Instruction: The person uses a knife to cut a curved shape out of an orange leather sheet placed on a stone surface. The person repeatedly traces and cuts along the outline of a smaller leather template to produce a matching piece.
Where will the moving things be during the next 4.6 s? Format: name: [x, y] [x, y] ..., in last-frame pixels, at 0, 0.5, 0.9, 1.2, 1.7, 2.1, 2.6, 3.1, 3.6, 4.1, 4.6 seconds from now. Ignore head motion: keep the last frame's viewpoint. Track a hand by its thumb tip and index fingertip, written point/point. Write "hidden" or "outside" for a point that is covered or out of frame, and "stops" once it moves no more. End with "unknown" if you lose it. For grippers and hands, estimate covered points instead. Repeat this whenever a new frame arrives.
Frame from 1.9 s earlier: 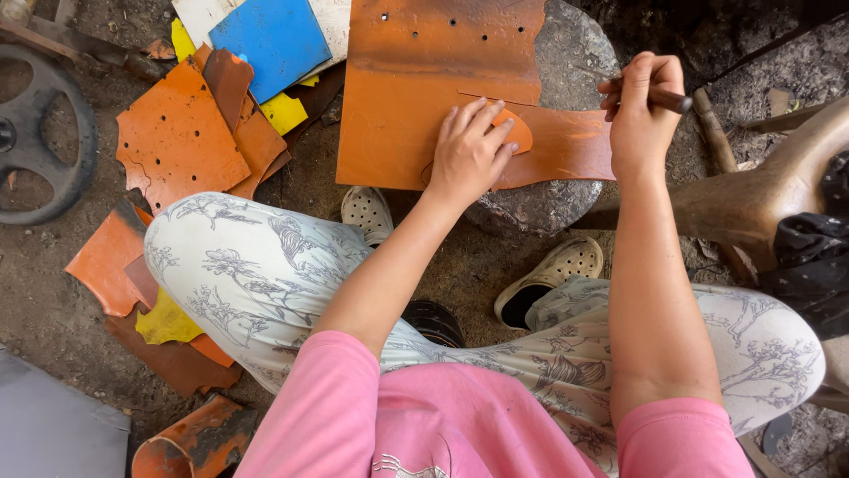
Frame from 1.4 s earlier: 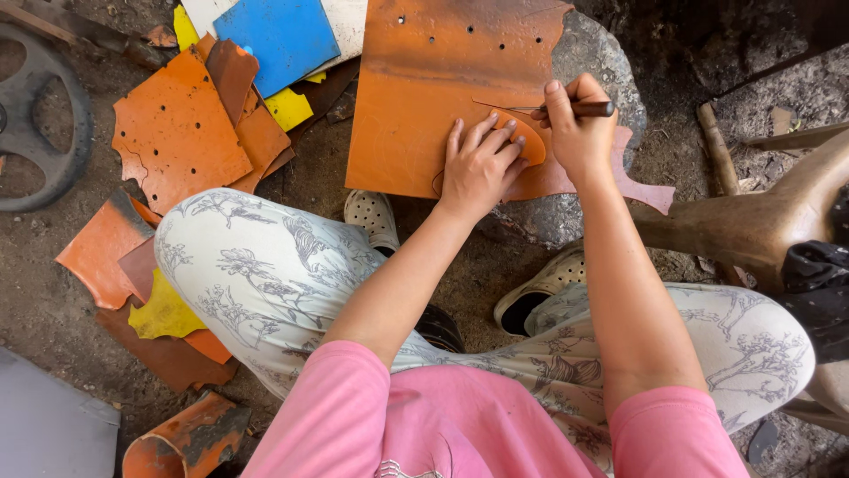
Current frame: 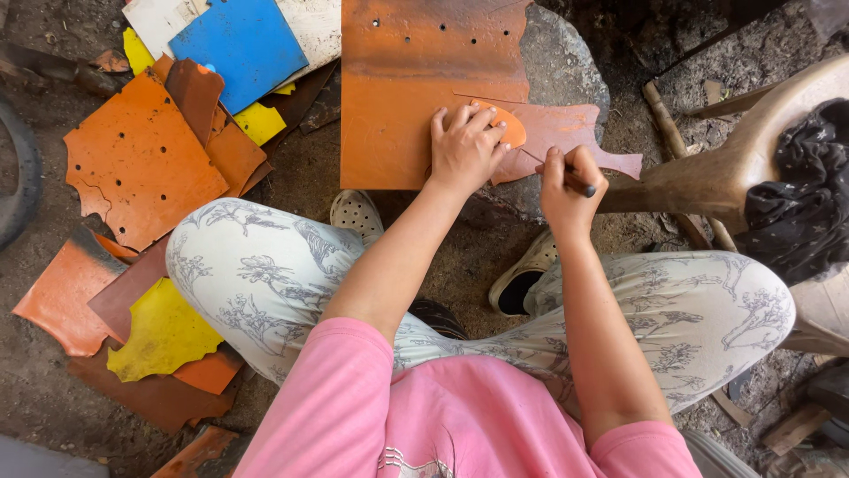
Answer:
wooden-handled awl: [562, 174] [562, 175] [592, 145] [627, 117] [562, 166] [527, 144] [528, 141] [544, 166] [577, 158] [573, 158] [628, 68]
left hand: [504, 146]/[501, 129] [503, 142]/[502, 133] [501, 140]/[501, 130] [515, 140]/[514, 134] [507, 113]/[504, 116] [493, 121]/[496, 113] [495, 114]/[503, 107] [499, 115]/[503, 110] [488, 120]/[495, 127] [489, 124]/[498, 130] [515, 131]/[514, 118]
right hand: [555, 149]/[561, 173] [548, 149]/[554, 173] [570, 124]/[576, 143] [610, 87]/[613, 107] [550, 132]/[551, 149] [513, 119]/[518, 138] [512, 116]/[527, 135] [529, 141]/[540, 162] [558, 139]/[565, 154] [555, 140]/[563, 155] [608, 36]/[616, 67]

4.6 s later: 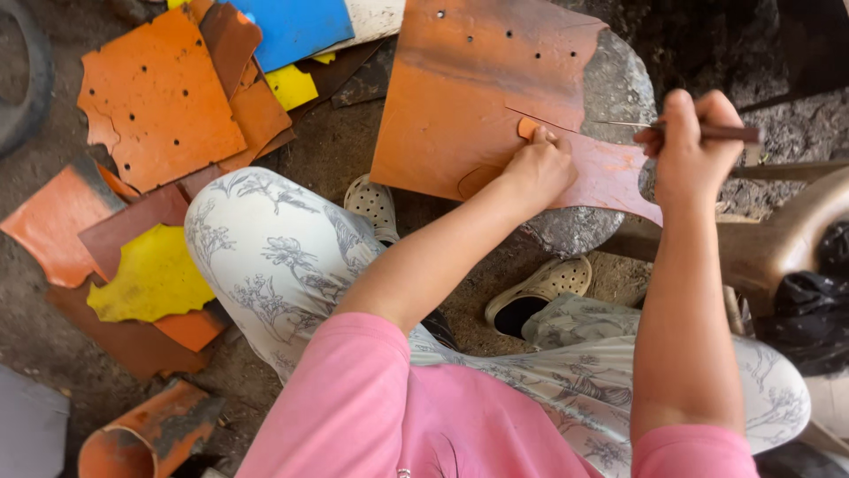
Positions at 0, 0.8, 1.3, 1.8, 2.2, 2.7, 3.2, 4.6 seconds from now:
wooden-handled awl: [690, 130] [567, 77] [584, 78] [576, 85] [588, 76] [604, 81] [601, 93] [566, 181]
small curved orange template: [541, 133] [542, 130] [543, 131] [542, 130] [542, 131] [544, 131] [552, 138] [549, 151]
left hand: [552, 161]/[554, 147] [554, 169]/[556, 149] [550, 163]/[552, 147] [554, 160]/[551, 149] [549, 161]/[553, 142] [547, 157]/[552, 140] [548, 161]/[553, 148] [528, 138]/[538, 143]
right hand: [678, 93]/[678, 127] [534, 79]/[555, 94] [551, 70]/[570, 89] [544, 82]/[565, 96] [557, 71]/[576, 87] [575, 69]/[591, 88] [572, 79]/[590, 98] [555, 150]/[556, 172]

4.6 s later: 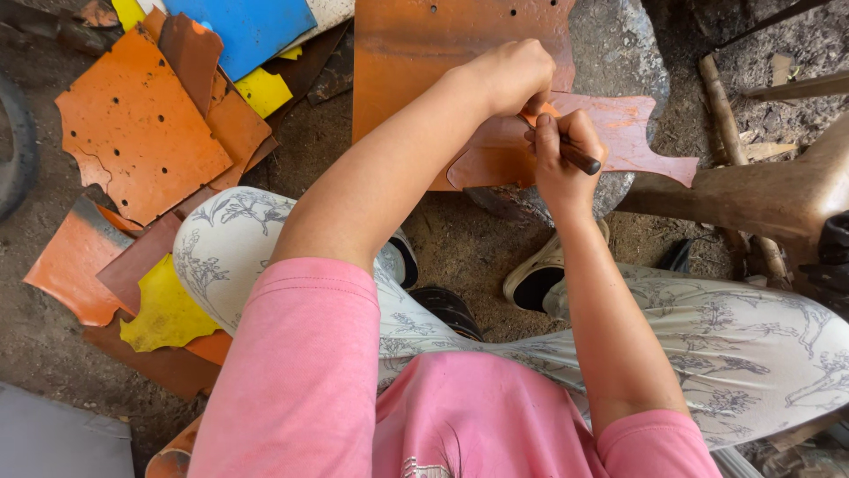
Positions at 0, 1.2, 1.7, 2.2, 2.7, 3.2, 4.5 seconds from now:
wooden-handled awl: [562, 147] [589, 137] [581, 143] [645, 145] [618, 143] [683, 146] [581, 168]
small curved orange template: [541, 114] [561, 113] [522, 138] [504, 140] [575, 139] [502, 150] [510, 150]
large orange sheet with a narrow tail: [471, 82] [479, 85] [480, 116] stops
left hand: [516, 104]/[528, 108] [382, 144]/[362, 113] [416, 184]/[392, 158] [469, 127]/[474, 116] [536, 130]/[532, 96] [473, 145]/[480, 125] [481, 155]/[481, 124]
right hand: [546, 115]/[550, 139] [569, 137]/[595, 122] [542, 139]/[567, 134] [606, 115]/[627, 127] [572, 129]/[605, 130] [642, 119]/[673, 130] [555, 162]/[577, 164]

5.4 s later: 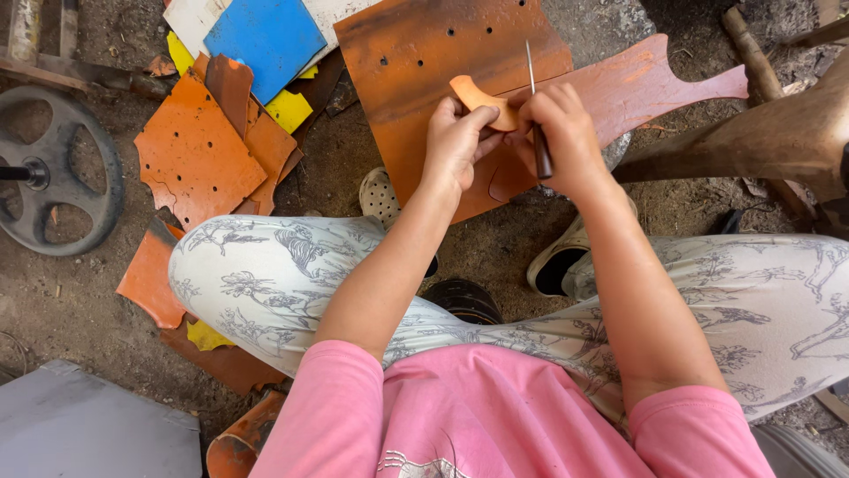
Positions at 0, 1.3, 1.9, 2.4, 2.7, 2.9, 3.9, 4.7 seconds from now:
wooden-handled awl: [537, 125] [600, 97] [611, 93] [664, 80] [662, 81] [674, 77] [554, 121] [542, 131]
small curved orange template: [483, 101] [496, 120] [499, 124] [500, 124] [502, 123] [493, 124] [484, 120] [484, 123]
left hand: [491, 104]/[483, 97] [492, 133]/[486, 109] [492, 137]/[486, 113] [494, 137]/[486, 114] [494, 135]/[484, 111] [467, 105]/[457, 86] [449, 134]/[448, 117] [451, 133]/[450, 121]
right hand: [519, 138]/[533, 125] [573, 86]/[593, 98] [584, 82]/[604, 95] [629, 65]/[653, 79] [626, 61]/[650, 75] [649, 51]/[664, 61] [531, 133]/[544, 117] [512, 146]/[532, 131]

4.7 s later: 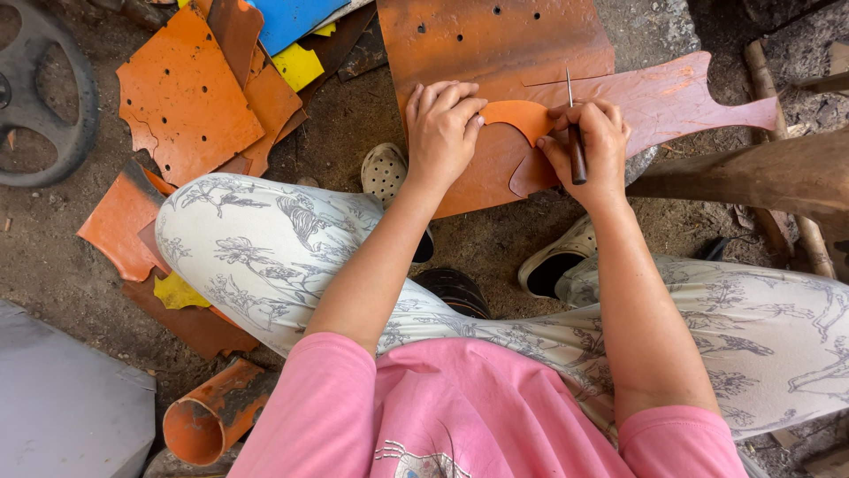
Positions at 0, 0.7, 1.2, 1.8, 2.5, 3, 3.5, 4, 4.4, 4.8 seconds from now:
wooden-handled awl: [574, 133] [733, 96] [728, 102] [732, 101] [552, 69] [546, 74] [616, 104] [597, 166] [557, 193] [552, 204]
small curved orange template: [517, 114] [522, 115] [529, 118] [528, 118] [511, 108] [507, 111] [519, 115] [531, 120] [539, 124] [539, 129]
left hand: [480, 119]/[481, 106] [487, 116]/[489, 92] [506, 126]/[510, 109] [492, 115]/[501, 94] [528, 152]/[533, 130] [522, 152]/[530, 130] [517, 150]/[537, 130] [517, 132]/[521, 134] [517, 135]/[519, 135] [518, 126]/[519, 134]
right hand: [541, 143]/[566, 131] [771, 90]/[732, 79] [756, 94]/[718, 88] [760, 88]/[721, 83] [527, 51]/[546, 75] [518, 57]/[539, 79] [593, 82]/[610, 106] [587, 134]/[597, 161] [552, 156]/[563, 187] [546, 175]/[560, 204]

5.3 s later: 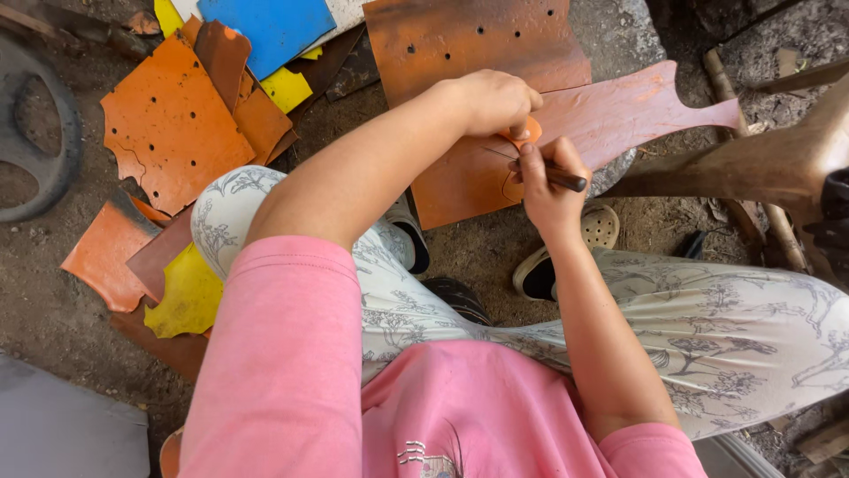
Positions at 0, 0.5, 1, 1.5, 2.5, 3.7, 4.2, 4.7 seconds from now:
wooden-handled awl: [544, 173] [533, 157] [539, 153] [551, 146] [592, 172] [650, 115] [508, 110] [514, 120]
small curved orange template: [525, 129] [521, 125] [524, 124] [525, 126] [527, 133] [514, 118] [503, 115] [508, 112]
left hand: [513, 143]/[510, 120] [492, 131]/[519, 138] [507, 135]/[524, 135] [515, 138]/[519, 125] [519, 135]/[530, 114] [517, 166]/[528, 134] [551, 163]/[553, 142] [557, 154]/[563, 131]
right hand: [528, 145]/[536, 164] [511, 134]/[526, 151] [517, 137]/[535, 149] [531, 126]/[556, 145] [581, 140]/[585, 165] [638, 83]/[642, 105] [481, 99]/[509, 109] [489, 108]/[517, 123]

